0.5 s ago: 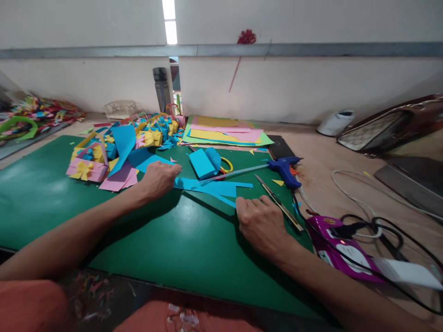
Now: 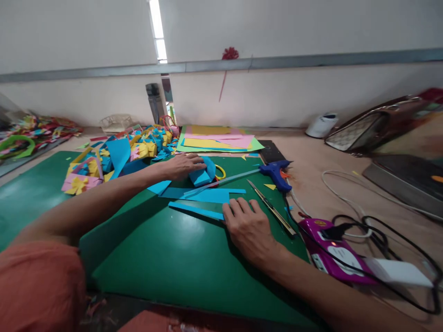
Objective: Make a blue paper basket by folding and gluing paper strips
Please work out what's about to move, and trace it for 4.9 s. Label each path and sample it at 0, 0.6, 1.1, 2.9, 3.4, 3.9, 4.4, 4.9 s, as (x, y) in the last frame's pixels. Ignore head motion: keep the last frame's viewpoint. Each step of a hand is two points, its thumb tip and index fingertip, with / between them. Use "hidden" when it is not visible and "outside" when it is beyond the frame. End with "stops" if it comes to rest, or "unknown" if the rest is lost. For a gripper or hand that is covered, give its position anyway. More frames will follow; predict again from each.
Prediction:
narrow folded blue paper strip: (199, 211) (203, 205) hidden (212, 209) stops
folded blue paper basket body: (203, 172) (205, 163) (193, 200) hidden hidden hidden (187, 223) (187, 223)
left hand: (187, 171)/(206, 167) (201, 186)/(199, 159) (204, 225)/(192, 197) unknown
right hand: (228, 212)/(227, 209) (209, 227)/(213, 205) (197, 241)/(198, 210) (208, 235)/(202, 230) (212, 234)/(201, 229) (208, 232)/(200, 230) (207, 232)/(201, 233) (207, 232)/(202, 234)

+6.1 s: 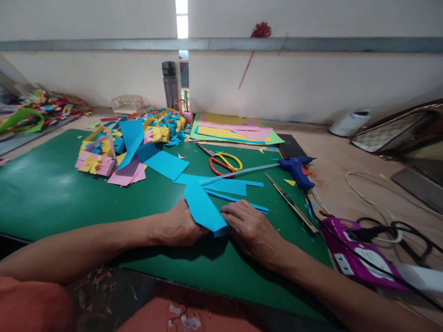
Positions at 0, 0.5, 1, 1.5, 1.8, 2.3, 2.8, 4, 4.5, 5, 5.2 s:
folded blue paper basket body: (205, 208) (205, 209) (204, 207) (204, 205) (202, 204) (201, 203) (203, 201) (211, 198) (211, 202) (222, 202) (225, 203)
left hand: (206, 227)/(211, 228) (208, 225)/(205, 228) (216, 236)/(203, 231) (216, 234)/(206, 230) (216, 231)/(209, 229) (215, 228)/(210, 228) (216, 228)/(208, 227) (212, 207)/(203, 219) (213, 211)/(202, 226) (218, 211)/(208, 223) (219, 213)/(208, 224)
right hand: (227, 222)/(219, 223) (229, 225)/(219, 222) (225, 226)/(220, 223) (222, 225)/(219, 223) (222, 226)/(219, 224) (221, 227)/(219, 223) (219, 227)/(219, 222) (227, 224)/(221, 200) (226, 221)/(221, 200) (228, 208)/(220, 184) (236, 203)/(222, 181)

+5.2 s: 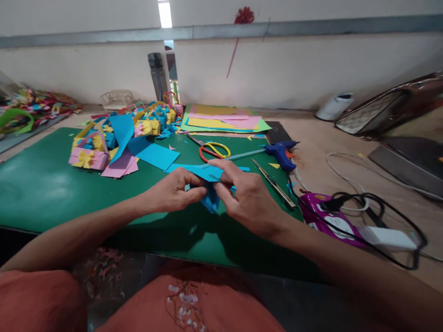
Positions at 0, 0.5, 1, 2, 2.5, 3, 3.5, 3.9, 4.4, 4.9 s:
folded blue paper basket body: (209, 183) (209, 183) (208, 184) (200, 187) (202, 192) (202, 196) (201, 192) (201, 194) (200, 192) (197, 193)
left hand: (204, 192)/(195, 202) (212, 194)/(191, 205) (213, 201)/(195, 212) (203, 200)/(189, 209) (202, 206)/(191, 215) (204, 212)/(193, 220) (208, 216)/(188, 218) (204, 217)/(197, 221) (205, 219)/(198, 221) (205, 217)/(204, 219)
right hand: (219, 182)/(206, 163) (223, 178)/(212, 157) (224, 179)/(210, 159) (220, 195)/(206, 194) (223, 195)/(214, 203) (218, 198)/(208, 204) (214, 197)/(211, 202) (218, 196)/(213, 203) (215, 195)/(197, 183) (209, 196)/(199, 194)

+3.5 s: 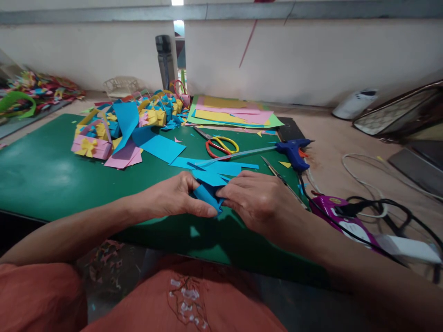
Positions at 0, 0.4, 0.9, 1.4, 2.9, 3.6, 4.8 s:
folded blue paper basket body: (209, 189) (209, 190) (209, 189) (205, 189) (198, 166) (224, 186) (215, 190)
left hand: (217, 215)/(194, 215) (212, 215)/(204, 219) (213, 218)/(204, 219) (212, 215)/(211, 217) (215, 192)/(202, 200) (198, 199)/(204, 201) (196, 189)/(198, 200)
right hand: (223, 195)/(219, 200) (227, 194)/(221, 201) (225, 193)/(207, 180) (218, 193)/(207, 190) (204, 204)/(203, 174) (245, 179)/(232, 152) (223, 195)/(218, 182)

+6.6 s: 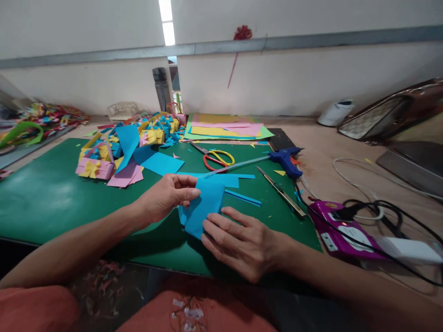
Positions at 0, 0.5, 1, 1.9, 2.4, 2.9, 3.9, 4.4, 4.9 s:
narrow folded blue paper strip: (234, 195) (234, 195) (234, 195) (234, 195) (218, 189) (212, 187) (206, 191) (191, 216) (190, 207)
folded blue paper basket body: (203, 205) (201, 182) (190, 174) (191, 174) (206, 202) (213, 230) (214, 233) (165, 157) (161, 165)
left hand: (204, 191)/(199, 188) (201, 194)/(195, 201) (194, 182)/(199, 185) (196, 188)/(205, 186) (203, 217)/(202, 227) (212, 257)/(209, 253) (206, 256)/(201, 254) (174, 172)/(174, 177) (184, 186)/(177, 189)
right hand: (217, 252)/(203, 242) (220, 225)/(209, 221) (232, 198)/(221, 195) (218, 208)/(218, 212) (223, 208)/(220, 212) (223, 193)/(224, 194) (222, 194)/(220, 195) (212, 209)/(209, 215) (206, 202)/(205, 209)

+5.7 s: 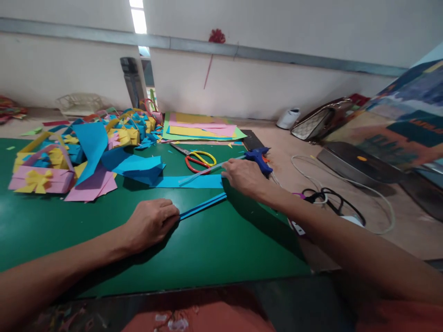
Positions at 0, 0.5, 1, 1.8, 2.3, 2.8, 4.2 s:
narrow folded blue paper strip: (197, 208) (194, 208) (192, 201) (191, 200) (183, 198) (171, 197) (174, 196)
blue hot glue gun: (259, 160) (259, 160) (253, 148) (239, 123) (222, 159) (219, 183) (217, 204)
left hand: (177, 214)/(174, 220) (176, 211)/(172, 218) (172, 208)/(170, 213) (170, 205)/(169, 211) (169, 204)/(166, 209) (165, 203)/(160, 211) (163, 207)/(164, 211)
right hand: (223, 172)/(225, 172) (212, 159)/(214, 158) unknown

